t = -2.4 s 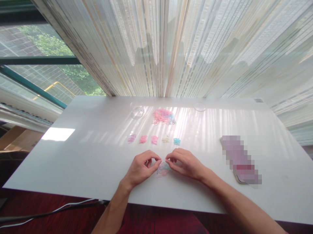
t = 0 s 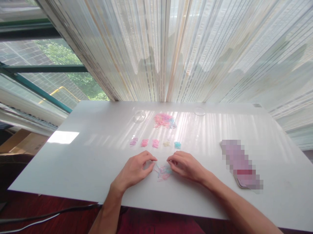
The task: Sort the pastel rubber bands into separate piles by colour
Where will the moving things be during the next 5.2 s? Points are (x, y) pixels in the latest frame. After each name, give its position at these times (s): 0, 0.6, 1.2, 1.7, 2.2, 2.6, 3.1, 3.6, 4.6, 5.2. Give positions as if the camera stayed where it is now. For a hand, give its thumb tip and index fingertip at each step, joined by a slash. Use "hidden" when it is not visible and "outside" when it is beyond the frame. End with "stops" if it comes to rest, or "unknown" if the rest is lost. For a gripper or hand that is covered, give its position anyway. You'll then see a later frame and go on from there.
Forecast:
left hand: (153, 164)/(157, 163) (154, 166)/(157, 168) (158, 166)/(159, 166) (158, 168)/(159, 168) (154, 167)/(156, 166) (152, 170)/(153, 169) (157, 169)/(158, 165) (157, 171)/(159, 170) stops
right hand: (171, 162)/(168, 165) (169, 163)/(167, 166) (168, 168)/(166, 168) (167, 169)/(166, 170) (168, 166)/(166, 167) (167, 165)/(166, 167) (166, 166)/(165, 167) (164, 169)/(163, 169) (164, 169)/(162, 170) (163, 172)/(161, 171)

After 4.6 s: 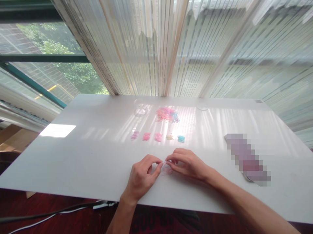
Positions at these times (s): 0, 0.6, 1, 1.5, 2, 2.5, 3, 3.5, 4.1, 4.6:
light blue rubber band: (164, 162) (164, 162) (164, 163) (164, 163) (164, 162) (166, 161) (182, 138) (183, 135) stops
right hand: (168, 162)/(166, 163) (167, 165)/(165, 163) (168, 164)/(166, 165) (168, 165)/(165, 164) (168, 164)/(167, 165) (170, 162)/(168, 164) (185, 141)/(183, 143) (187, 136)/(185, 137) (186, 133)/(183, 134) (188, 135)/(183, 135)

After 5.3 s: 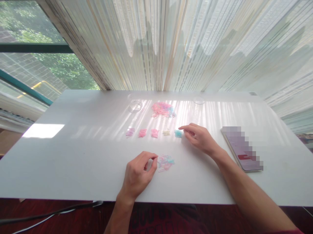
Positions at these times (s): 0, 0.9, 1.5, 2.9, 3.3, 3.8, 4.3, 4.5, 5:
pink rubber band: hidden hidden (163, 160) (161, 158) (156, 152) (152, 134) (152, 136) stops
left hand: (154, 159)/(157, 159) (152, 162)/(154, 163) (159, 162)/(160, 161) (158, 161)/(159, 161) (153, 154)/(154, 154) (147, 136)/(149, 135) (148, 138)/(150, 137) stops
right hand: (186, 132)/(179, 131) (170, 155)/(167, 156) (167, 161)/(166, 163) (166, 159)/(166, 160) (167, 158)/(166, 160) stops

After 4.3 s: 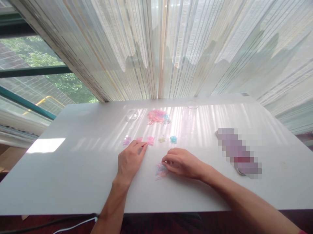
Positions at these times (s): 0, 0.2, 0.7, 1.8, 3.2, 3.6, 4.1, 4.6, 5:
pink rubber band: hidden hidden hidden hidden (159, 165) (159, 163) (156, 160) (146, 147) (147, 144)
left hand: (144, 146)/(146, 145) (145, 146)/(146, 145) (145, 147)/(146, 145) (148, 146)/(149, 145) (155, 167)/(156, 167) (155, 166)/(157, 165) (152, 163)/(153, 162) (142, 149)/(143, 149) (142, 146)/(144, 145)

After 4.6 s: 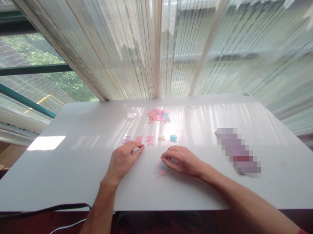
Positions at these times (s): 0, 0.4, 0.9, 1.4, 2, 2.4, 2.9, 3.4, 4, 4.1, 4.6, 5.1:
coral pink rubber band: hidden hidden hidden hidden hidden (160, 165) (161, 164) (159, 163) (158, 161) (157, 159) (135, 142) (136, 139)
left hand: (142, 148)/(143, 147) (142, 145)/(144, 144) (145, 144)/(146, 143) (144, 147)/(146, 145) (154, 168)/(158, 168) (155, 168)/(158, 168) (157, 167)/(159, 167) (155, 164)/(158, 164) (155, 164)/(157, 164) (153, 162)/(155, 161) (130, 144)/(133, 143) (132, 142)/(135, 140)
right hand: (165, 159)/(163, 162) (165, 159)/(163, 162) (166, 159)/(164, 162) (168, 155)/(166, 158) (166, 167)/(165, 166) (163, 167)/(164, 168) (164, 164)/(165, 166) (163, 162)/(164, 165) stops

